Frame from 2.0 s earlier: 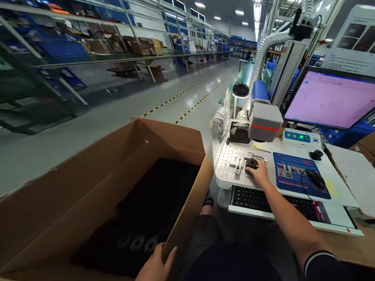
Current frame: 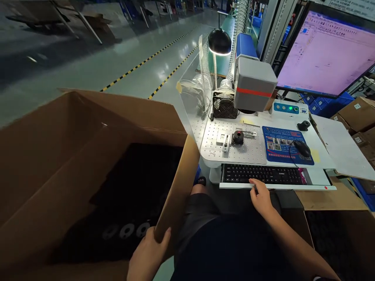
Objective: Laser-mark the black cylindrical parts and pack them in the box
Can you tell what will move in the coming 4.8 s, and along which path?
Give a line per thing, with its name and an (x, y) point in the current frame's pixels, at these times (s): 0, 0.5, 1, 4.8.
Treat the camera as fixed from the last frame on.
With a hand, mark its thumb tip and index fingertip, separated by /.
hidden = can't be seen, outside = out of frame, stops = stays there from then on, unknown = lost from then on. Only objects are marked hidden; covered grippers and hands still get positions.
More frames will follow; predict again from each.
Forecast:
left hand: (166, 227)/(159, 232) (157, 235)/(154, 246) (146, 245)/(143, 233) unknown
right hand: (252, 188)/(247, 180) (252, 190)/(252, 182) (272, 194)/(274, 186) (226, 215)/(227, 188)

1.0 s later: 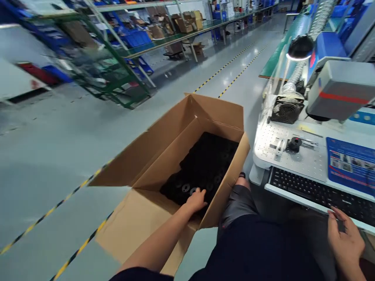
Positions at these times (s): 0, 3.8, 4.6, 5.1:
black cylindrical part: hidden hidden (303, 152) (292, 142)
right hand: (329, 215)/(332, 207) (274, 210)/(282, 185) (291, 154)/(300, 148) (287, 146)/(294, 137)

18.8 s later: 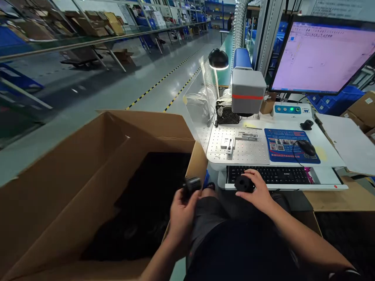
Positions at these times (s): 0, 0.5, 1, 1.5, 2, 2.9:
black cylindrical part: (244, 184) (242, 141) stops
black cylindrical part: (192, 187) (166, 199) (165, 200) (163, 200) (164, 199) (169, 199)
left hand: (197, 191)/(192, 189) (172, 196)/(165, 195) (171, 194)/(161, 196) (170, 194)/(161, 197) (171, 194)/(161, 195) (178, 194)/(164, 196)
right hand: (237, 193)/(242, 177) (236, 144)/(244, 139) (238, 146)/(245, 139) (239, 146)/(242, 144) (239, 146)/(242, 144) (258, 185)/(252, 174)

